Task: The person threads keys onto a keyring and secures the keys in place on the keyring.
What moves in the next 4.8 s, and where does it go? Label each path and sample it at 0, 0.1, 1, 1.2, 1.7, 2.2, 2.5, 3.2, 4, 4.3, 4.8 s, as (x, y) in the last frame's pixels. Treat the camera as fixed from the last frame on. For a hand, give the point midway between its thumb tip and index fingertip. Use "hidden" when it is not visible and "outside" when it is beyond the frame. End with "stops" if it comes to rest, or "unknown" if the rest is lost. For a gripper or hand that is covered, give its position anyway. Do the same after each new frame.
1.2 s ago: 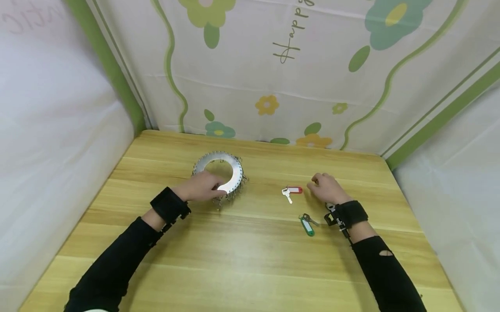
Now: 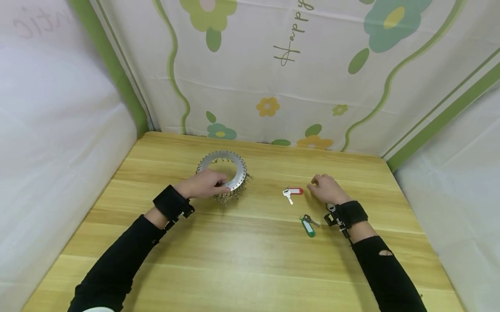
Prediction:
metal key organizer disc with small rings: (223, 173) (223, 174) (220, 183) (218, 183) (217, 185) (217, 185) (217, 185) (216, 184) (221, 184) stops
key with red tag: (292, 192) (292, 192) (292, 192) (292, 192) (287, 194) (286, 194) (286, 194) (282, 187) (270, 191) (269, 189) (264, 188)
left hand: (224, 192) (224, 192) (221, 198) (220, 201) (230, 193) (241, 184) (242, 186) (246, 186) (258, 183) stops
right hand: (312, 185) (312, 185) (302, 187) (297, 188) (287, 192) (287, 191) (286, 190) (282, 185) (267, 182) (262, 180) (258, 181)

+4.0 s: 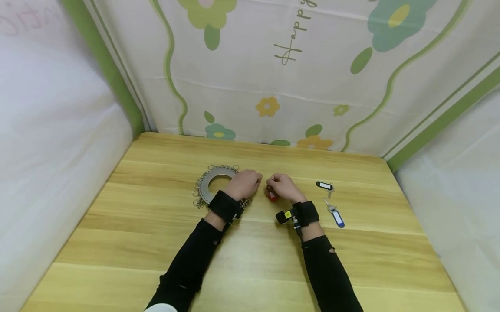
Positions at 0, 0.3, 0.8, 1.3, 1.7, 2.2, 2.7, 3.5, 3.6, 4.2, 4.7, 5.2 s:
right hand: (267, 184) (262, 182) (258, 183) stops

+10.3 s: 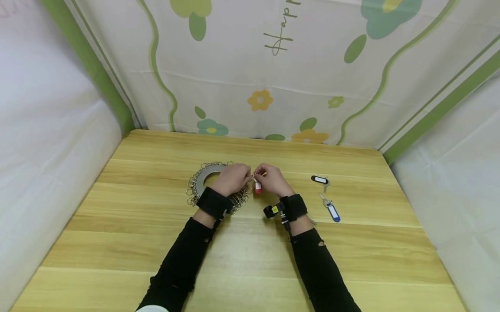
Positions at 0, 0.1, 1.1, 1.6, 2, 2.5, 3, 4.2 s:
left hand: (249, 181) (249, 181) (248, 179) (246, 180) (249, 180) (248, 179) (247, 180) (240, 179)

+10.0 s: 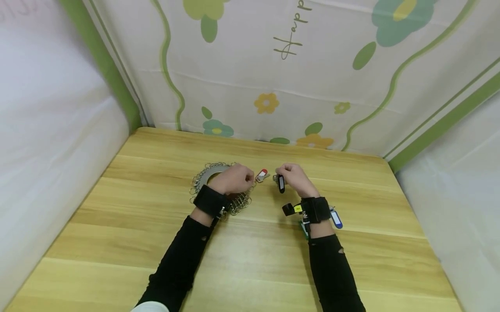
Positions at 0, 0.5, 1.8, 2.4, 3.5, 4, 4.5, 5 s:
key with black tag: (280, 182) (274, 180) (262, 193) stops
right hand: (277, 174) (268, 172) (253, 186) stops

